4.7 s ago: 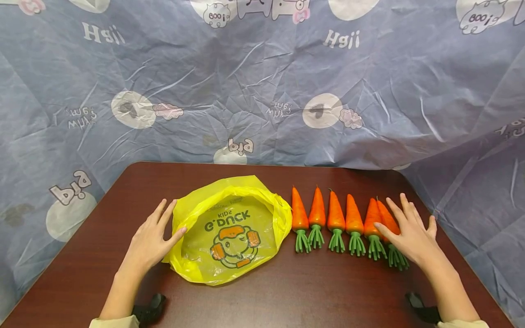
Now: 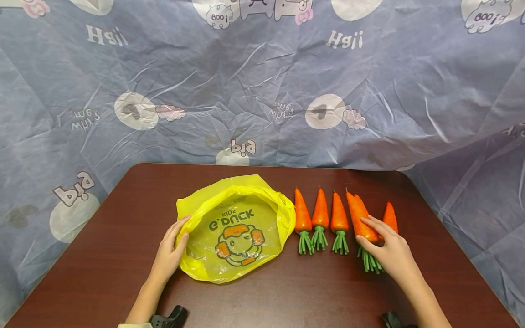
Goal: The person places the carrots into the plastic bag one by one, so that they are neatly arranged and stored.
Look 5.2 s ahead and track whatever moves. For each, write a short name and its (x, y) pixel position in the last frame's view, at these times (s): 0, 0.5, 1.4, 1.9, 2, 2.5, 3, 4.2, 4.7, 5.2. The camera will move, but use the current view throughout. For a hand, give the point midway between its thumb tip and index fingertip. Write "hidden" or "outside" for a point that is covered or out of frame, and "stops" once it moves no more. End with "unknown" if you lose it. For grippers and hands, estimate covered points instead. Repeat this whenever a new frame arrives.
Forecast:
orange toy carrot with green top: (363, 225) (340, 230) (296, 235) (266, 242) (261, 241) (232, 237) (214, 235) (196, 242) stops
right hand: (365, 228) (343, 233) (300, 241) (270, 248) (265, 248) (235, 243) (212, 237) (192, 241) (195, 242) (201, 240)

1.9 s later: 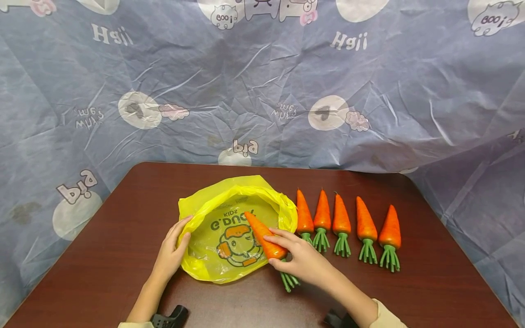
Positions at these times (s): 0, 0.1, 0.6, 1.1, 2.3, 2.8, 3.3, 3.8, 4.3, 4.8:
orange toy carrot with green top: (268, 242) (263, 241) (234, 237) (215, 235) (198, 242) stops
right hand: (272, 249) (266, 249) (237, 243) (214, 237) (194, 240) (197, 242) (202, 240) (212, 228) (237, 219) (278, 214)

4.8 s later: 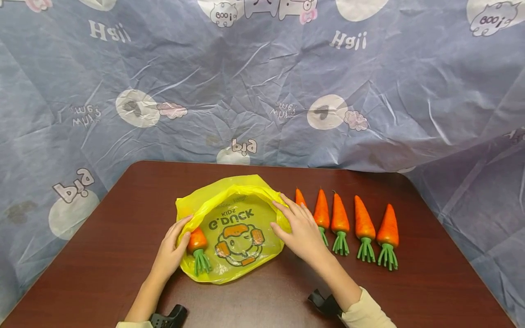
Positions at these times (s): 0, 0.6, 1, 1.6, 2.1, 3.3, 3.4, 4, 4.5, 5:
orange toy carrot with green top: (387, 231) (387, 231) (387, 231) (387, 231) (389, 231) (372, 218) (367, 217) (321, 224) (286, 238) (249, 240)
right hand: (277, 213) (330, 209) (367, 207) (387, 222) (387, 231) (370, 219) (365, 218) (323, 230) (288, 249) (251, 249)

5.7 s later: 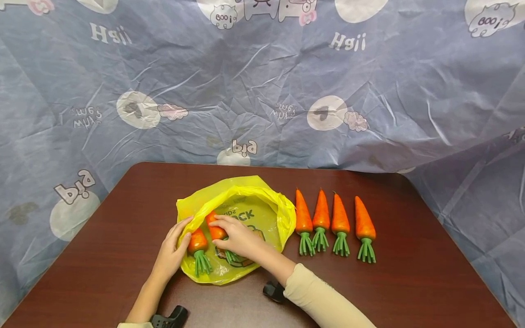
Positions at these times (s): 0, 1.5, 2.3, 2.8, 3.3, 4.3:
right hand: (216, 233) (211, 233) (237, 217) (269, 209) (307, 210) (365, 228)

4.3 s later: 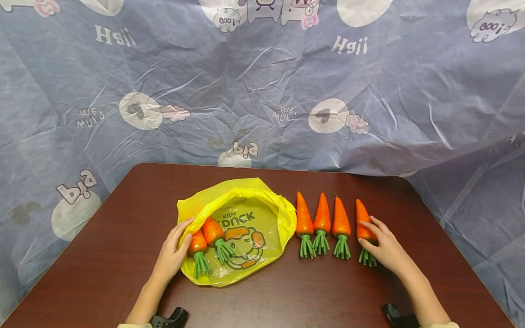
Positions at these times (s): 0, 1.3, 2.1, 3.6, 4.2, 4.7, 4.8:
orange toy carrot with green top: (364, 226) (364, 221) (326, 225) (244, 233) (231, 224) (226, 221) (226, 221)
right hand: (366, 231) (365, 227) (328, 236) (250, 245) (233, 230) (228, 230) (228, 230)

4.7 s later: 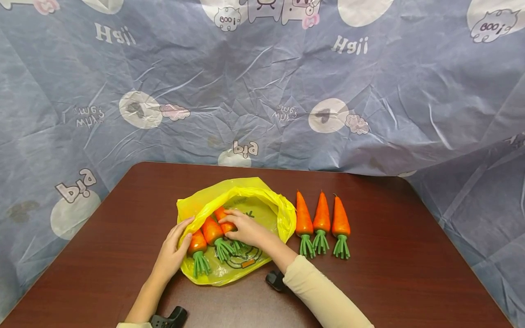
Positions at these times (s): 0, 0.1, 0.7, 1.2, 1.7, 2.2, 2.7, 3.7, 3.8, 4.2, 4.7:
right hand: (228, 229) (228, 229) (226, 231) (232, 224) (249, 216) (270, 213) (298, 214) (340, 220) (341, 222) stops

